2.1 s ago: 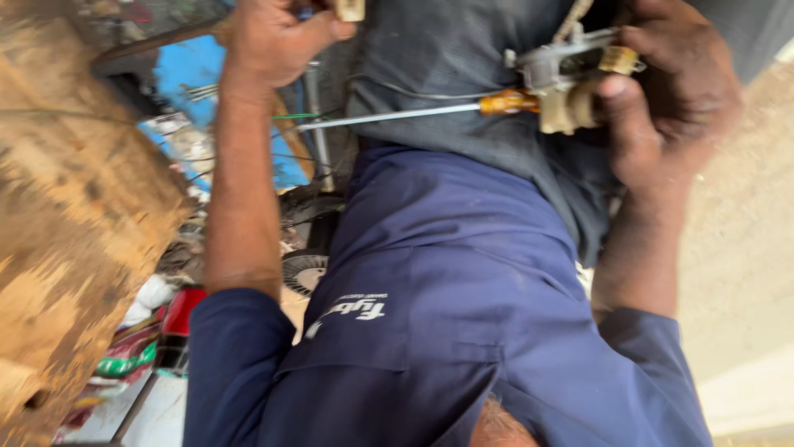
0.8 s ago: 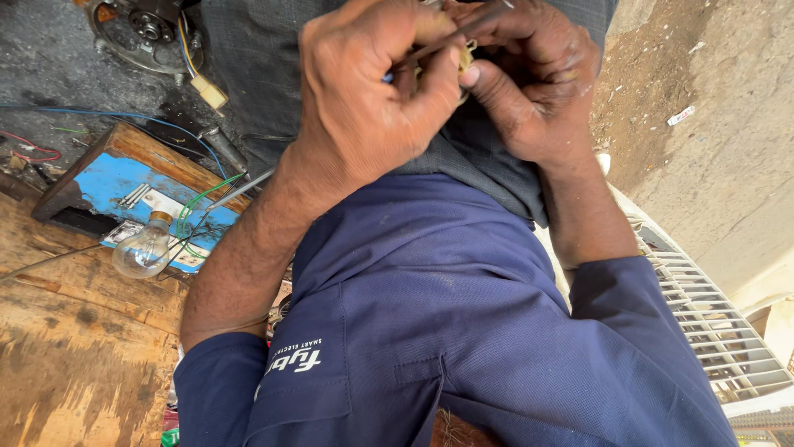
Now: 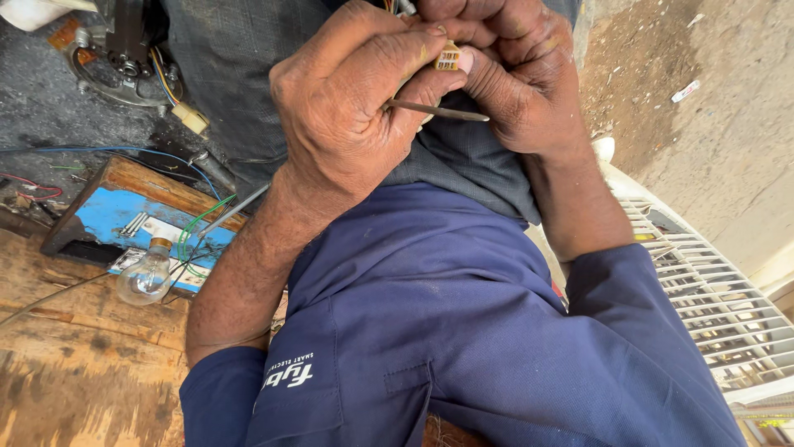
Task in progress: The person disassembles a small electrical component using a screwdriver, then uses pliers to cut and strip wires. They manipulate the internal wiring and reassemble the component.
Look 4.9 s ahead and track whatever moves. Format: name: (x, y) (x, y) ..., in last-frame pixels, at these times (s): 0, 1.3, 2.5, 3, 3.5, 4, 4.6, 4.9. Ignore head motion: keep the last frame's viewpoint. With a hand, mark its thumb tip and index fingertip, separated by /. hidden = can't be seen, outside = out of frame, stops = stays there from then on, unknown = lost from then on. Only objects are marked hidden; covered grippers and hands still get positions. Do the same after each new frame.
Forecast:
metal motor end cover with cream gearbox: hidden (362, 76) (316, 118) (335, 110) (324, 193) (286, 145) (218, 124) (106, 113)
motor stator with wire lead and plug: (448, 60) (337, 85) hidden hidden (347, 28) (335, 24) (315, 17) outside
small blue-handled screwdriver: (409, 107) hidden hidden (291, 58) (289, 165) (300, 288) hidden hidden
left hand: (473, 78)/(439, 40) (321, 102)/(316, 76) (287, 75)/(293, 68) (301, 79)/(309, 68) (285, 175)/(282, 154) (300, 232)/(293, 218) (197, 168)/(167, 165) (74, 115)/(60, 113)
right hand: (450, 57)/(444, 24) (388, 55)/(395, 26) (419, 55)/(409, 5) (404, 61)/(375, 46) (389, 22)/(391, 15) (336, 207)/(310, 57) (357, 160)/(346, 14) outside

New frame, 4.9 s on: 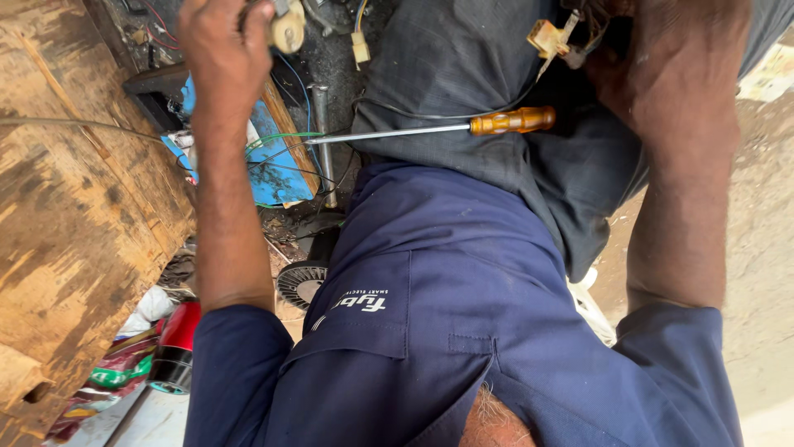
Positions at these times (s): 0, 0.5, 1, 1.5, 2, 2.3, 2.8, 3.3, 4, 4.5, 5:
metal motor end cover with cream gearbox: (283, 22) (271, 22) (253, 9) (248, 33) stops
motor stator with wire lead and plug: (589, 25) outside (504, 82) (496, 66) (458, 127) (486, 154) (468, 156) (476, 160) (492, 165) (492, 146) (487, 168)
small blue-handled screwdriver: hidden hidden hidden hidden (385, 128) (390, 172) (383, 70) (451, 129) (450, 204) (486, 121) (446, 106)
left hand: (264, 9)/(256, 1) (264, 30)/(242, 5) (280, 9)/outside (482, 144)/(462, 4) (458, 208)/(436, 72) (454, 207)/(430, 102) (361, 120)/(358, 88) (478, 139)/(468, 126) (481, 185)/(467, 161) (518, 147)/(517, 95) (478, 161)/(470, 75)
right hand: (604, 70)/(637, 5) (636, 26)/outside (501, 108)/(536, 23) (523, 64)/(530, 16) (506, 170)/(494, 101) (480, 211)/(492, 113) (459, 211)/(477, 114) (445, 218)/(472, 116) (474, 199)/(473, 162) (458, 206)/(456, 152) (464, 201)/(459, 164)

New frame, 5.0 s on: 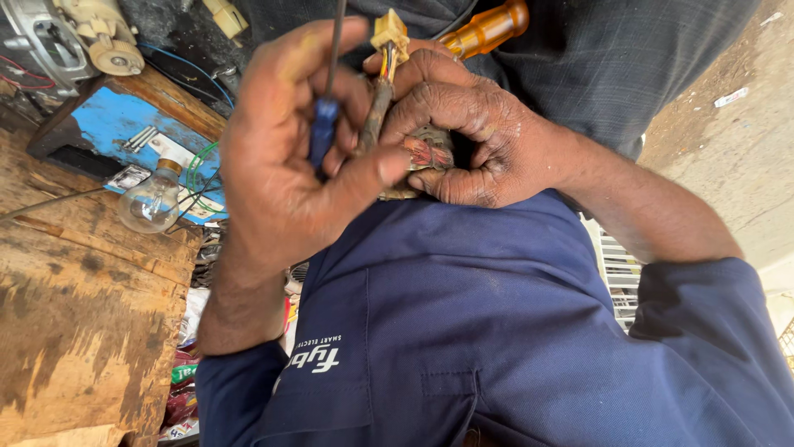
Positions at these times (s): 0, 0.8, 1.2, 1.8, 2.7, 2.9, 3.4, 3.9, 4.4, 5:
motor stator with wire lead and plug: (419, 155) (394, 152) (390, 152) (392, 151) (396, 148) (397, 148) (396, 143) (413, 121) (415, 122) (430, 126)
small blue-handled screwdriver: (328, 93) (290, 107) (295, 98) (308, 104) (292, 106) (295, 97) (299, 113) (330, 155) (368, 128) (442, 94)
left hand: (404, 148)/(342, 32) (361, 144)/(316, 39) (355, 135)/(312, 37) (359, 129)/(291, 22) (367, 129)/(288, 34) (359, 127)/(300, 42) (370, 136)/(304, 71) (397, 140)/(341, 84) (418, 150)/(363, 107) (424, 132)/(403, 91)
right hand: (416, 187)/(390, 147) (408, 152)/(390, 135) (401, 138)/(379, 129) (402, 132)/(384, 125) (389, 129)/(389, 117) (403, 120)/(395, 115) (401, 139)/(397, 115) (396, 168)/(408, 103) (448, 118)/(450, 102) (436, 142)/(445, 107)

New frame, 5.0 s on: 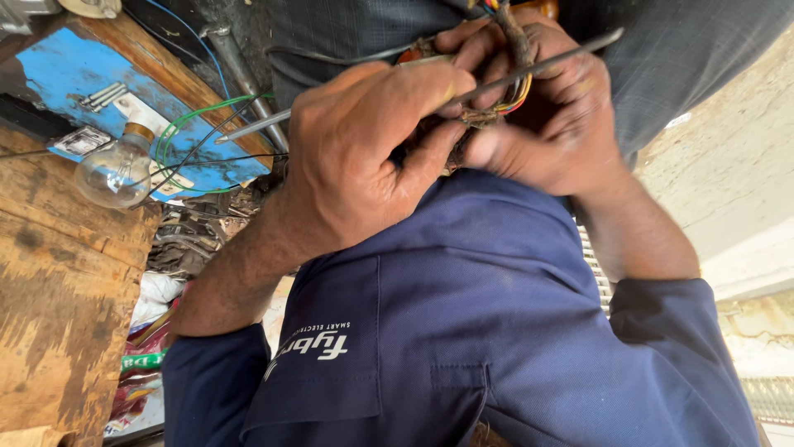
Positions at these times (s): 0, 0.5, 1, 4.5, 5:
motor stator with wire lead and plug: (465, 118) (467, 129) (462, 141) outside hidden
small blue-handled screwdriver: (484, 87) (418, 70) (379, 134) hidden hidden
left hand: (455, 123)/(450, 79) (474, 69)/(476, 52) (480, 205)/(410, 133) unknown
right hand: (471, 135)/(480, 100) (514, 96)/(517, 79) (527, 185)/(480, 103) outside unknown

